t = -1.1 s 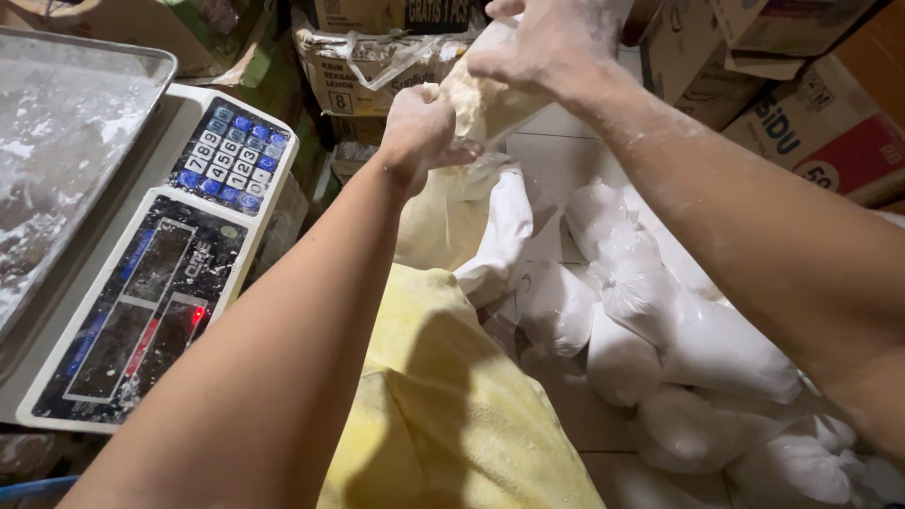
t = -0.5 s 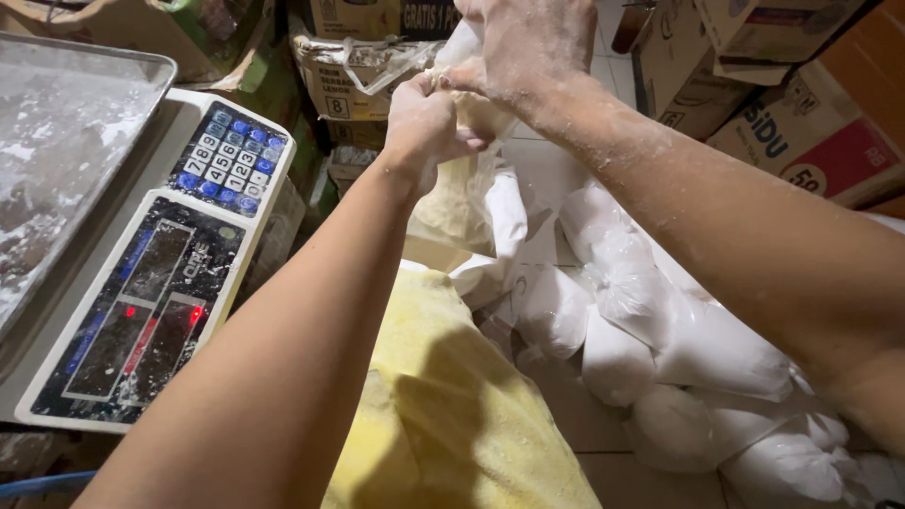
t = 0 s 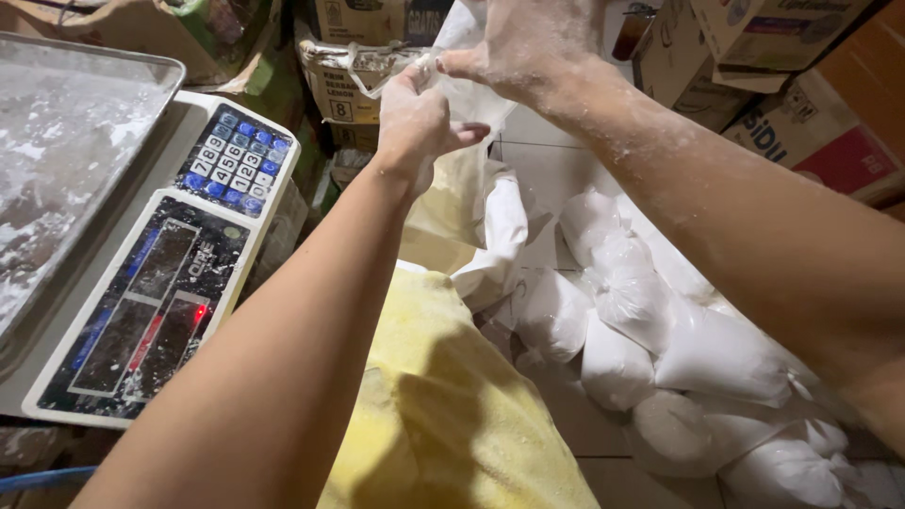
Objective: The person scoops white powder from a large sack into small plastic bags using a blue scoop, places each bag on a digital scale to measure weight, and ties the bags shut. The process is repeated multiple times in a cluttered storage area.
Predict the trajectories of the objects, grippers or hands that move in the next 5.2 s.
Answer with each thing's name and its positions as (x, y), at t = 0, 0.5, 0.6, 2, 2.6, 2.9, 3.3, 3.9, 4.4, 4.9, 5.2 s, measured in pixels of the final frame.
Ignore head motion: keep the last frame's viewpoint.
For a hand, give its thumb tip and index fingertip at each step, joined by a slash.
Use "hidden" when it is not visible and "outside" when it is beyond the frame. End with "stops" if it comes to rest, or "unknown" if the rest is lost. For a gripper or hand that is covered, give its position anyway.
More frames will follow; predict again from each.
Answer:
clear plastic scoop: (474, 71) (504, 74) (504, 97) (407, 136) (419, 147) (420, 144) (421, 147) (456, 179) (468, 209) hidden hidden
open clear plastic bag of powder: (447, 191) (423, 190) (419, 198) outside outside outside (15, 159) stops
large white sack of powder: (478, 243) (478, 243) (478, 243) (478, 243) (478, 243) (478, 243) (478, 243) (478, 243) (428, 186) (431, 210) (435, 213)
left hand: (439, 105)/(453, 59) (408, 122)/(427, 83) (399, 132)/(416, 87) outside outside outside outside/(13, 13) (272, 110)/(267, 126) (388, 194)/(365, 190) (391, 234)/(346, 228) (376, 244)/(346, 241)
right hand: (440, 63)/(487, 12) (525, 23)/(546, 8) (537, 51)/(549, 48) (426, 121)/(428, 150) (438, 130)/(439, 160) (439, 131)/(446, 159) (439, 133)/(442, 159) (464, 174)/(522, 171) (451, 217)/(512, 176) (443, 246)/(476, 205) (443, 257)/(456, 210)

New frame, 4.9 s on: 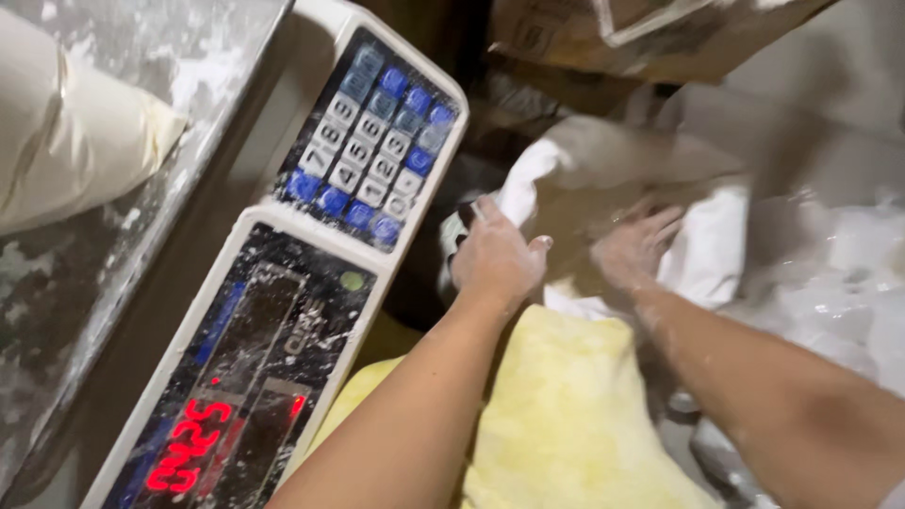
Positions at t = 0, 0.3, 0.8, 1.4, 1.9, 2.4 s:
clear plastic scoop: hidden hidden hidden hidden (597, 226) (646, 214)
large white sack of powder: (615, 226) (615, 226) (619, 213) (636, 210) (659, 228) (603, 327)
left hand: (548, 243)/(486, 206) (520, 246)/(479, 218) (517, 213)/(501, 179) (539, 200)/(488, 165) (567, 191)/(519, 157) (565, 213)/(511, 161)
right hand: (583, 230)/(653, 196) (577, 243)/(621, 193) (546, 261)/(570, 227) (551, 248)/(542, 248) (636, 235)/(628, 232) (731, 222)/(719, 207)

